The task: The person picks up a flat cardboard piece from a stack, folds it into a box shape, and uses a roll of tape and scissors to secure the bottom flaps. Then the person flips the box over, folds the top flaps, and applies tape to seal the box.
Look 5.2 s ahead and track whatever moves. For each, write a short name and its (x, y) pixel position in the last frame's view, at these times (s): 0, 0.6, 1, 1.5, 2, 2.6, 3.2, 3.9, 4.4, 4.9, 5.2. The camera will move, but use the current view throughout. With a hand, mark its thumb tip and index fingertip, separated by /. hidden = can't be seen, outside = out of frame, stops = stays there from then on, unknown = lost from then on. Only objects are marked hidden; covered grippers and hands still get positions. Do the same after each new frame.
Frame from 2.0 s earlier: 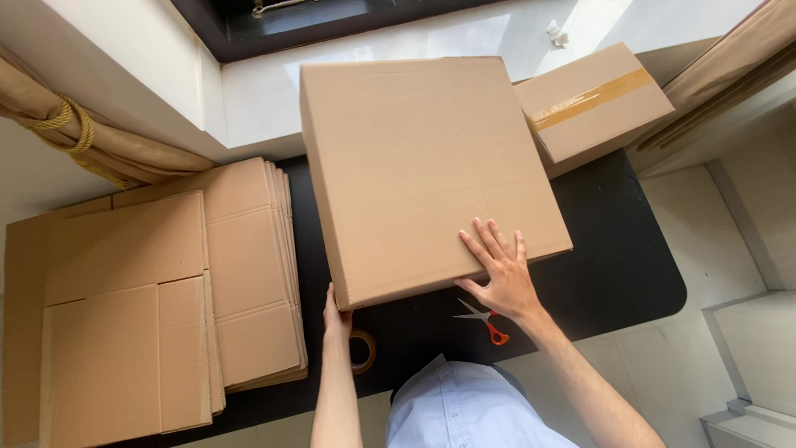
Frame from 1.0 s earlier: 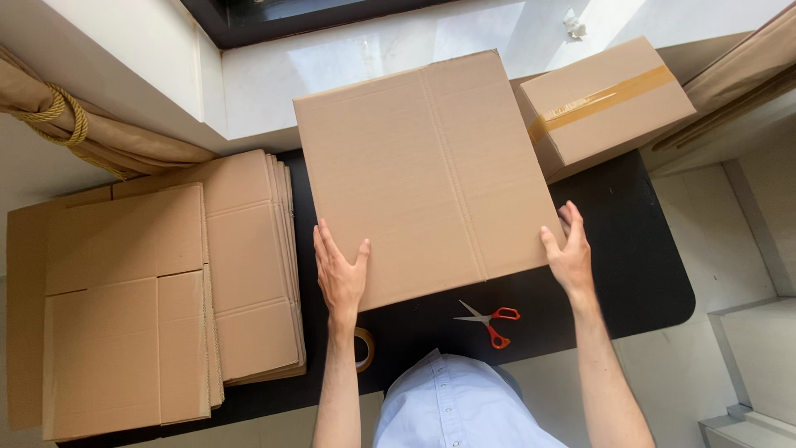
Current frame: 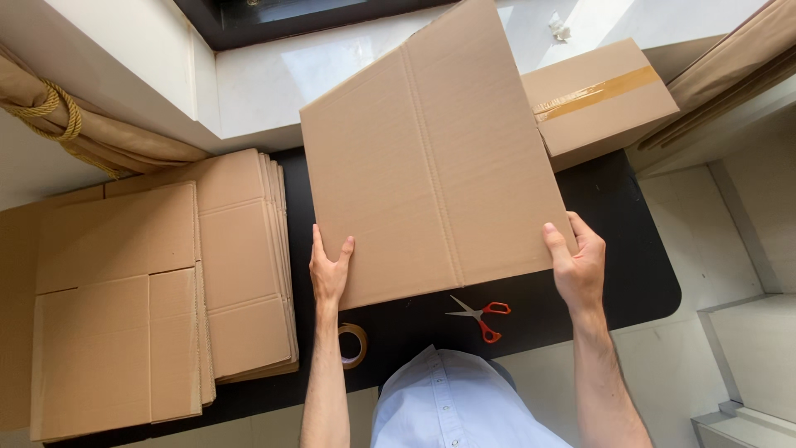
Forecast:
large cardboard box: (435, 162) (453, 168) (424, 166) (416, 173) (416, 171) (411, 173) (411, 171) (411, 171) (419, 174) (416, 172) (414, 182)
left hand: (351, 238)/(314, 225) (348, 245)/(334, 235) (342, 244)/(338, 239) (332, 237)/(339, 227) (347, 305)/(365, 302) (407, 281)/(384, 283) (397, 219)/(383, 223) (397, 219)/(386, 224) (383, 121)/(366, 100) (375, 83)/(346, 40) (383, 102)/(354, 61)
right hand: (546, 223)/(538, 219) (437, 262)/(449, 236) (410, 297)/(399, 274) (386, 303)/(409, 300) (480, 282)/(480, 275) (472, 260)/(480, 263) (452, 202)/(455, 209) (448, 205)/(451, 211) (461, 201)/(457, 184) (459, 205)/(453, 191) (458, 205)/(452, 194)

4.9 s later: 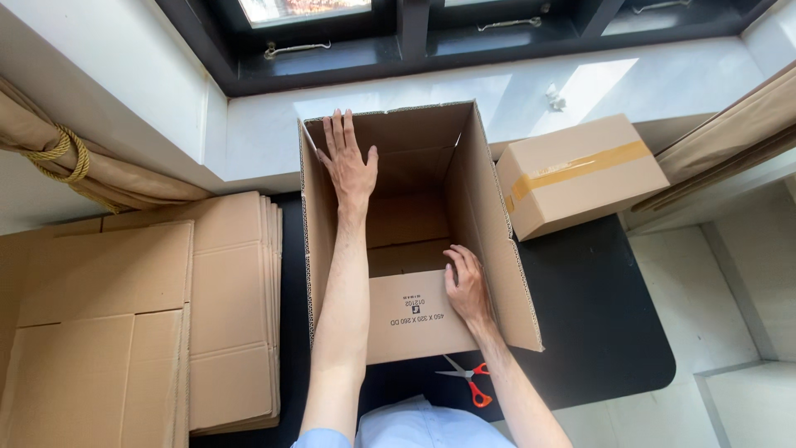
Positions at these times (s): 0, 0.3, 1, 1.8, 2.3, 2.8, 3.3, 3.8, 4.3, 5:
large cardboard box: (408, 234) (406, 243) (409, 243) (403, 245) (402, 250) stops
left hand: (374, 148)/(348, 110) (380, 166)/(355, 130) (396, 241)/(371, 218) (388, 245)/(367, 220) (389, 247)/(369, 220) (391, 248)/(371, 220) (384, 250)/(370, 221) (386, 245)/(371, 220) (329, 303)/(321, 263) (378, 286)/(364, 243)
right hand: (449, 268)/(444, 253) (448, 267)/(443, 256) (446, 270)/(442, 256) (411, 287)/(405, 258) (477, 225)/(478, 184) (426, 244)/(428, 204) (398, 266)/(394, 237) (400, 267)/(395, 239) (405, 269)/(398, 239) (405, 261)/(399, 238)

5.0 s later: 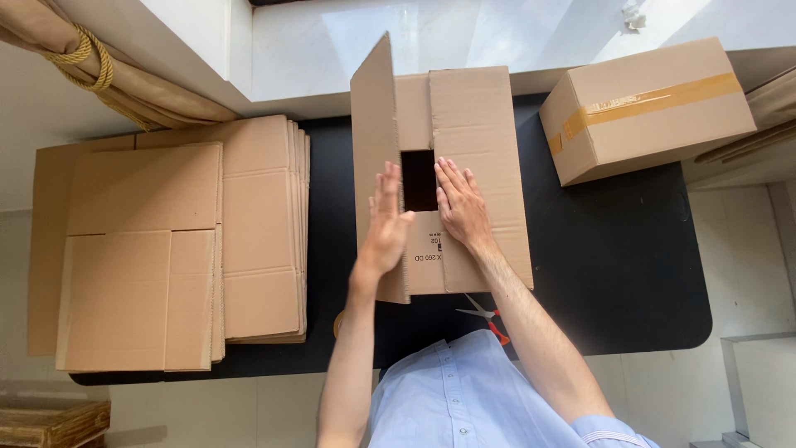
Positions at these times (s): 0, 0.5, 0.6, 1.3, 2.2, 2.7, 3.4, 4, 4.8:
roll of brown packing tape: (340, 325) (340, 325) (340, 325) (340, 325) (353, 324) (335, 288) (386, 199) (437, 183) (435, 181)
left hand: (409, 212)/(397, 165) (443, 220)/(437, 183) (445, 216)/(437, 184) (410, 213)/(426, 205) (372, 317)/(359, 320) (350, 292)/(342, 290) (395, 222)/(391, 211) (438, 211)/(442, 198) (439, 213)/(440, 199)
right hand: (438, 191)/(434, 165) (448, 184)/(440, 164) (448, 184)/(439, 165) (424, 199)/(429, 166) (423, 223)/(418, 197) (424, 229)/(419, 202) (423, 232)/(433, 200) (429, 231)/(468, 174) (449, 180)/(451, 177)

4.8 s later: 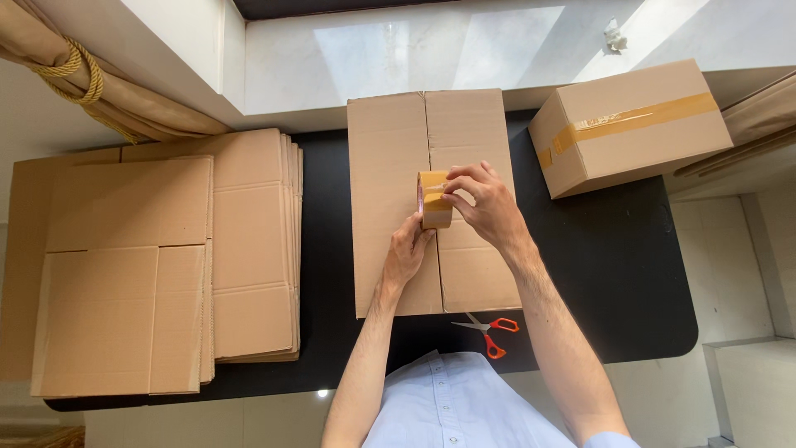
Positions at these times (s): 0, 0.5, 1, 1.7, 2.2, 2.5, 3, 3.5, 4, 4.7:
roll of brown packing tape: (434, 199) (436, 191) (434, 182) (437, 183) (432, 176) (433, 178) (430, 157) (434, 138) (428, 140) (427, 147)
left hand: (435, 229)/(436, 215) (435, 217)/(434, 207) (429, 206)/(431, 199) (443, 208)/(434, 208) (440, 200)/(431, 210) (451, 209)/(439, 204) (439, 160)/(448, 180) (434, 146)/(453, 173) (425, 140)/(448, 171) (424, 145)/(447, 176)
right hand: (445, 197)/(447, 194) (444, 202)/(447, 200) (437, 202)/(436, 199) (447, 199)/(445, 198) (447, 193)/(445, 194) (459, 101)/(462, 96) (433, 14)/(439, 16) (434, 13)/(437, 18) (426, 63)/(427, 68) (420, 100)/(425, 104)

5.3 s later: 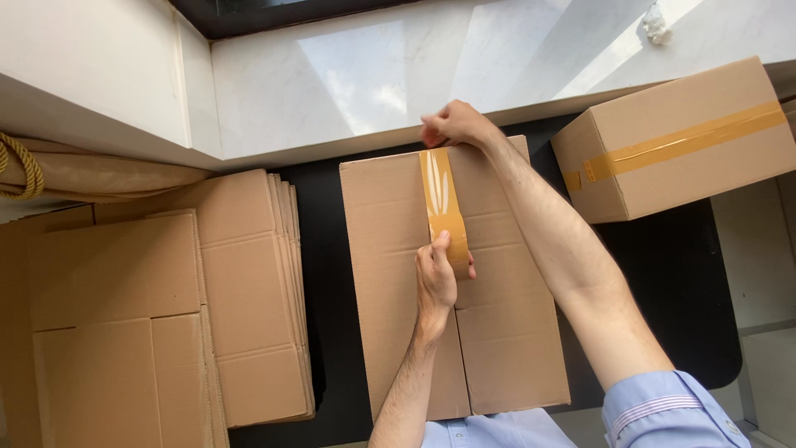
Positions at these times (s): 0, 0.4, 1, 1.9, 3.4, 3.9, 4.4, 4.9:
roll of brown packing tape: (449, 246) (449, 245) (452, 246) (447, 269) (454, 307) (458, 344) (464, 349) (470, 359)
left hand: (444, 229)/(472, 266) (446, 230)/(472, 267) (431, 246)/(445, 251) (463, 410)/(474, 390) (467, 405)/(475, 378) (467, 402)/(470, 376) stops
right hand: (423, 119)/(422, 139) (439, 119)/(426, 152) (454, 280)/(446, 247) (440, 299)/(444, 281) (437, 343)/(445, 327) (444, 354)/(450, 350) (448, 375)/(457, 361) (457, 376)/(463, 369)

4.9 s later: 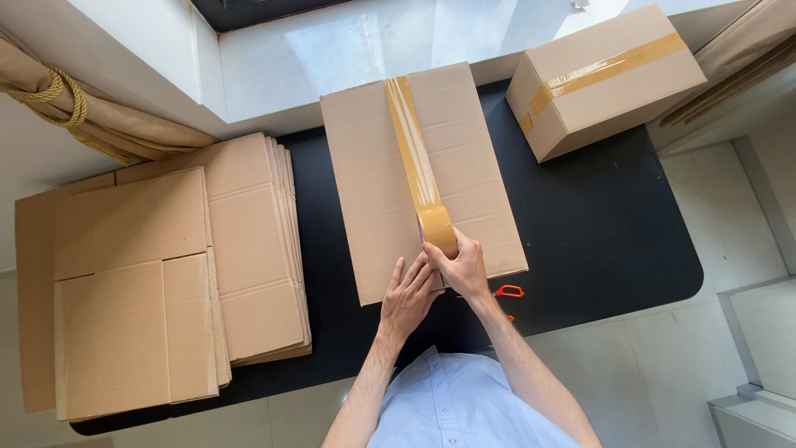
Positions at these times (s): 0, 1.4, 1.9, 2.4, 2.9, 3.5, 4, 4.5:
large cardboard box: (419, 182) (420, 164) (418, 154) stops
roll of brown packing tape: (437, 233) (451, 258) (452, 281) (459, 290) (460, 300) (459, 308) stops
left hand: (443, 290)/(441, 267) (437, 266)/(446, 243) (433, 260)/(442, 237) (435, 257)/(442, 237) (438, 258)/(443, 237) (437, 257)/(442, 234) (439, 258)/(442, 233) (422, 253)/(430, 222)
right hand: (427, 246)/(432, 244) (437, 263)/(437, 273) (446, 270)/(445, 291) (448, 284)/(449, 296) (450, 290)/(451, 305) (449, 302)/(449, 313) stops

